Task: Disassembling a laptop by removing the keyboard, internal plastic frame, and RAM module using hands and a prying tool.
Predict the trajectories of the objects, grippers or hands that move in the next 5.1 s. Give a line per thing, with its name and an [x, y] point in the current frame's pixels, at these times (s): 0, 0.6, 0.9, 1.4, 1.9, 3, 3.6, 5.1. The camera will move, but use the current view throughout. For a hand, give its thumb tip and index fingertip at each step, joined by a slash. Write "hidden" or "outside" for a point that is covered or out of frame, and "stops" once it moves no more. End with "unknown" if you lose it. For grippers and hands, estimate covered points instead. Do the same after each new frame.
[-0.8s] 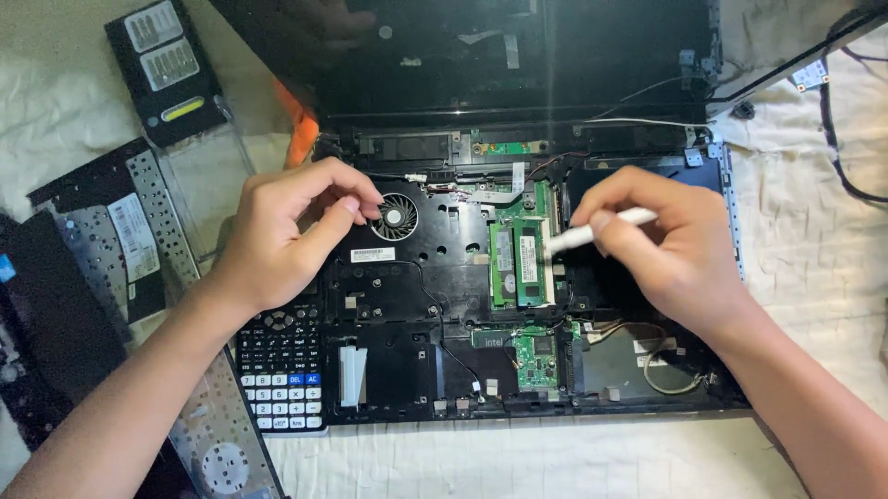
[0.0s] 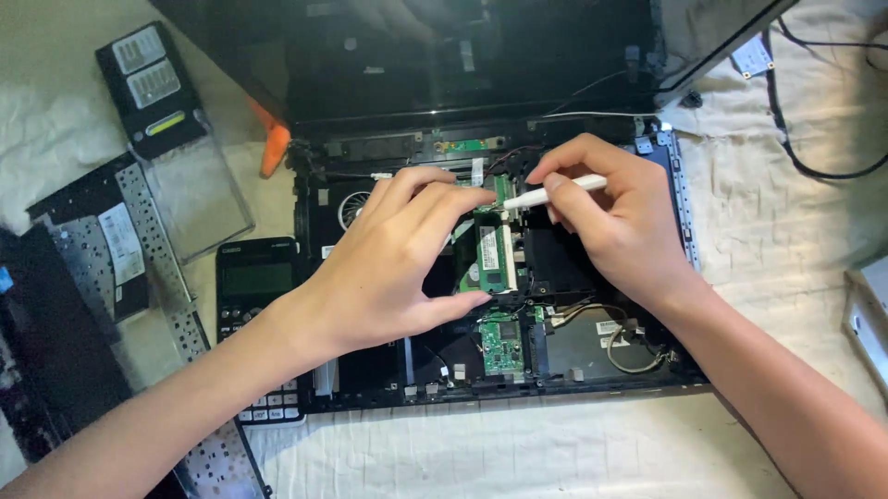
green RAM module with white label: [491, 258] [488, 259] [489, 257] [486, 256] [471, 237] [473, 235] [472, 224] [464, 207]
left hand: [474, 296]/[490, 199] [474, 289]/[484, 198] [475, 289]/[472, 205] [473, 292]/[469, 206] [458, 272]/[447, 196] [462, 272]/[445, 197] [457, 268]/[417, 183] [454, 257]/[398, 177]

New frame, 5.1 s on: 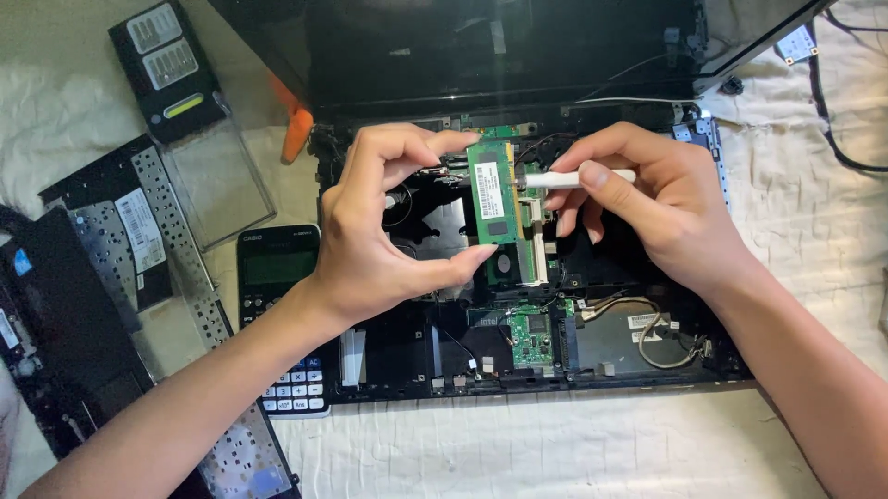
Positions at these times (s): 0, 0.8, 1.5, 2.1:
green RAM module with white label: [493, 193] [471, 158] [442, 256] [434, 257]
white pen-shaped prying tool: [576, 180] [568, 199] [579, 200] [569, 205]
left hand: [482, 245]/[430, 158] [463, 212]/[400, 145] [434, 292]/[428, 215] [441, 424]/[442, 384]
right hand: [585, 175]/[562, 172] [573, 204]/[553, 198] [552, 217]/[552, 205] [545, 215]/[538, 203]

